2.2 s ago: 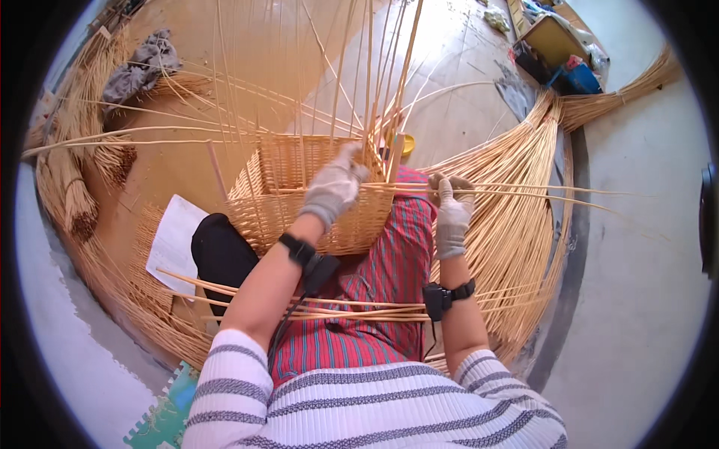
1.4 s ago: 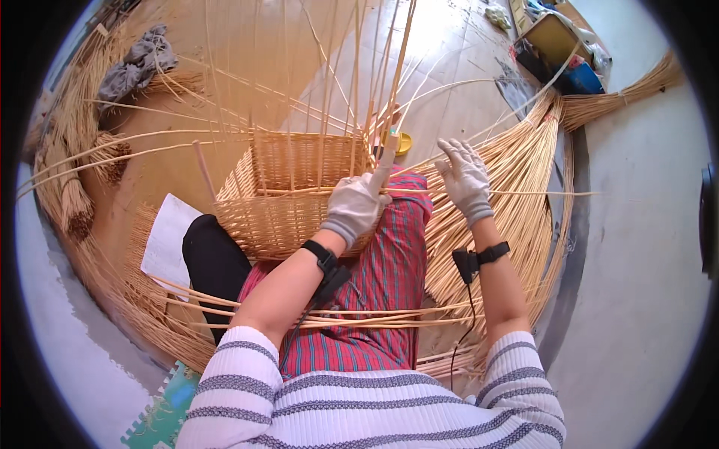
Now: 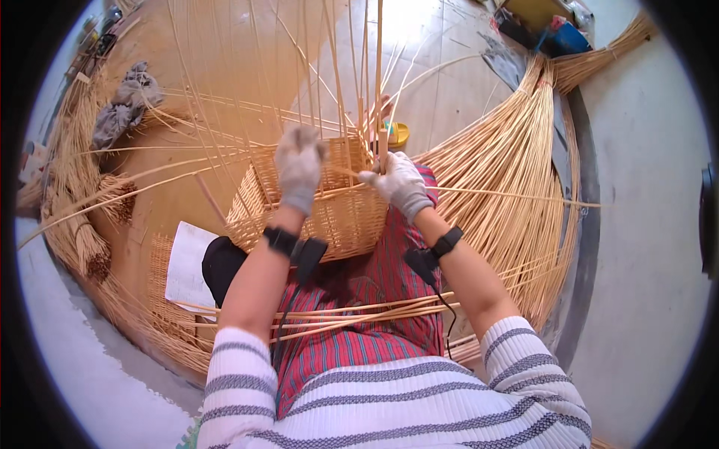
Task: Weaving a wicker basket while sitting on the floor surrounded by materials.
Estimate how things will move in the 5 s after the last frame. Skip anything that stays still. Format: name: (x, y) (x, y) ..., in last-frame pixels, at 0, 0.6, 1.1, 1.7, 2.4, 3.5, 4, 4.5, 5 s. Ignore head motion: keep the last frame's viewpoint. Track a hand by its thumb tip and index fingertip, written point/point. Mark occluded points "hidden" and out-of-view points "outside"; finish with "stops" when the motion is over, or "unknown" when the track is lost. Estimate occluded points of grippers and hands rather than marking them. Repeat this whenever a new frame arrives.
rectangular wicker basket: (315, 202) (310, 203) (313, 210) (314, 211) (302, 217) (305, 206) (299, 209) (312, 206) (310, 204)
left hand: (311, 123)/(314, 126) (305, 220)/(296, 200) (288, 223)/(289, 195) (292, 214)/(295, 208) (252, 240)/(250, 237) (296, 201)/(299, 204) (292, 198)/(293, 211) (282, 178)/(279, 182) (339, 181)/(336, 193)
right hand: (362, 177)/(378, 166) (370, 161)/(385, 150) (311, 213)/(310, 190) (310, 218)/(304, 190) (366, 232)/(369, 220) (389, 185)/(393, 184) (342, 129)/(355, 99) (413, 165)/(417, 161) (357, 109)/(372, 79)

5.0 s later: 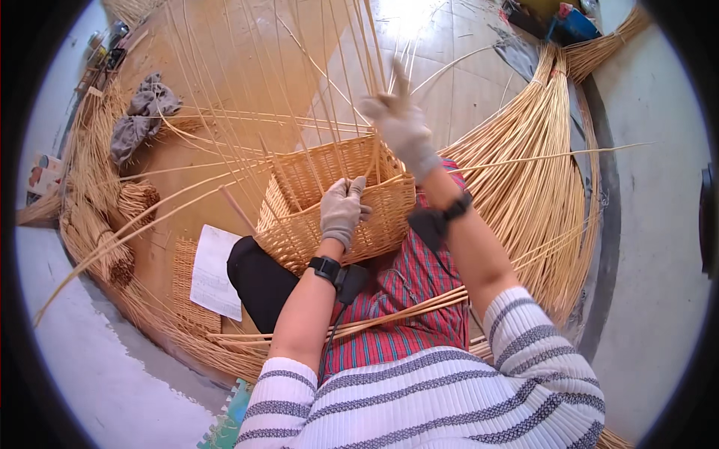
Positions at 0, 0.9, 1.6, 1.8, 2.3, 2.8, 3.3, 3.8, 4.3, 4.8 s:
long wicker strand: hidden (382, 292) (386, 188) (391, 208) (393, 198) (395, 193) (397, 188) (430, 174) (426, 176) (455, 169)
left hand: (363, 179)/(360, 191) (322, 264)/(323, 251) (264, 233)/(251, 215) (268, 235)/(258, 216) (275, 205)/(271, 203) (294, 206)/(299, 215) (310, 204)/(298, 216) (342, 189)/(342, 196) (348, 187)/(341, 183) (372, 167)/(364, 164)
right hand: (376, 107)/(388, 78) (396, 294)/(395, 287) (411, 185)/(412, 180) (400, 208)/(405, 203) (396, 199)/(401, 194) (265, 122)/(253, 89) (390, 174)/(381, 172) (377, 163)/(380, 141) (428, 163)/(420, 163) (453, 159)/(464, 152)

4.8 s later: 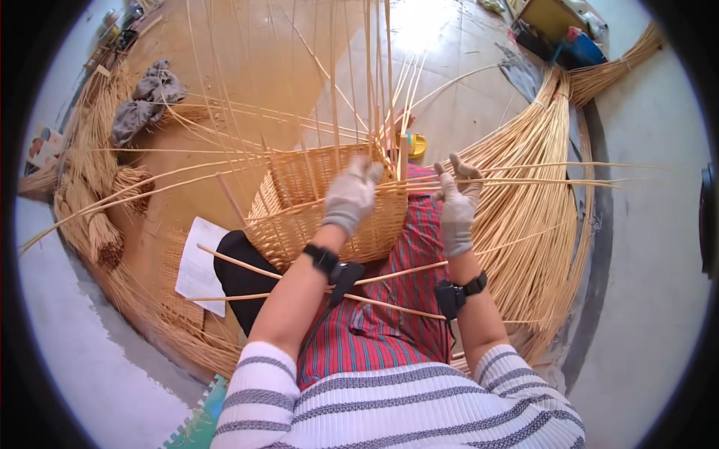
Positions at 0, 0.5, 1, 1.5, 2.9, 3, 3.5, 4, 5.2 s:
rectangular wicker basket: (328, 209) (329, 207) (337, 206) (337, 206) (337, 206) (337, 206) (328, 211) (342, 212) (329, 198)
long wicker strand: (376, 278) (376, 278) (386, 249) (306, 315) (331, 333) (370, 284) (359, 149) hidden (372, 225)
left hand: (369, 174)/(361, 170) (388, 177)/(383, 189) (321, 268)/(320, 252) (218, 233)/(202, 220) (221, 232)/(211, 219) (245, 222)/(233, 201) (232, 195)/(224, 190) (260, 195)/(248, 185) (303, 253)/(291, 222)
right hand: (449, 172)/(460, 166) (406, 123)/(415, 107) (416, 246)/(418, 241) (246, 311)/(237, 300) (253, 295)/(250, 299) (300, 254)/(289, 261) (454, 330)/(454, 333) (414, 304)/(421, 300) (483, 313)/(491, 283)

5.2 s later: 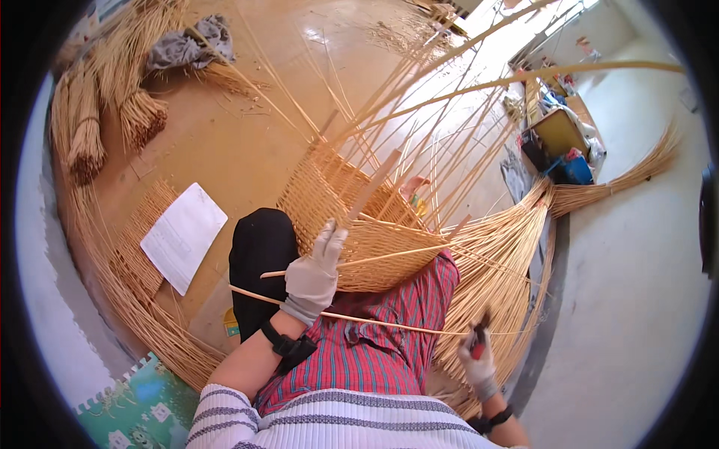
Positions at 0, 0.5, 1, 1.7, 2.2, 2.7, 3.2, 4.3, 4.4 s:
rectangular wicker basket: (357, 222) (346, 220) (342, 218) (346, 216) (382, 231) (416, 243) stops
red-handled cutting pliers: (480, 335) (399, 186) (393, 191) (402, 225) (460, 303) (460, 278) stops
long wicker strand: (382, 257) (379, 262) (380, 265) (375, 267) (398, 250) (429, 270) (459, 297) (439, 272) (439, 272)
left hand: (330, 261)/(339, 229) (336, 268)/(348, 232) (339, 273)/(350, 235) (337, 276)/(348, 236) (339, 265)/(347, 234) (380, 286)/(387, 278) (550, 352)/(578, 329) (546, 329)/(581, 287) (547, 328)/(581, 286)
right hand: (461, 349)/(470, 326) (412, 197)/(390, 161) (405, 173)/(385, 173) (406, 243)/(396, 212) (457, 301)/(456, 310) (447, 292)/(444, 278) (420, 281)/(395, 296) (387, 288)/(371, 291) (386, 288)/(370, 291)

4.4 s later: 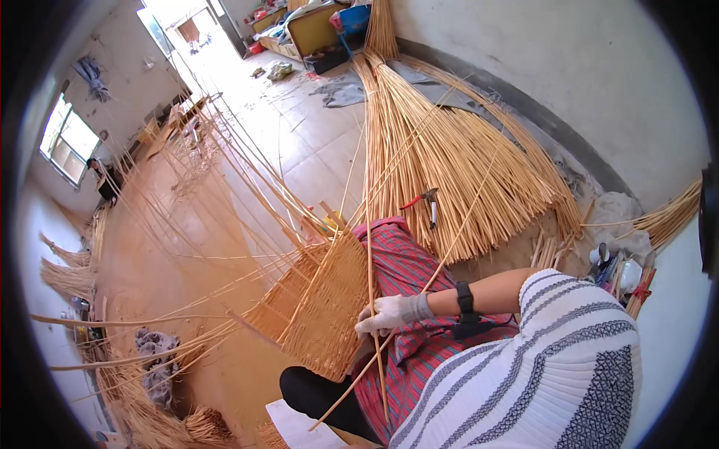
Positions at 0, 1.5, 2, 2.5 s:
rectangular wicker basket: (315, 303) (324, 328) (324, 321) (324, 321)
long wicker strand: (370, 264) (334, 265) (354, 252) (358, 262)
left hand: (270, 404)/(218, 391) (268, 391)/(285, 383) (275, 370)/(292, 365) (297, 370)/(283, 370)
right hand: (358, 329)/(363, 336) (325, 276)/(322, 274) (344, 270)/(338, 264) (351, 274)/(344, 250)

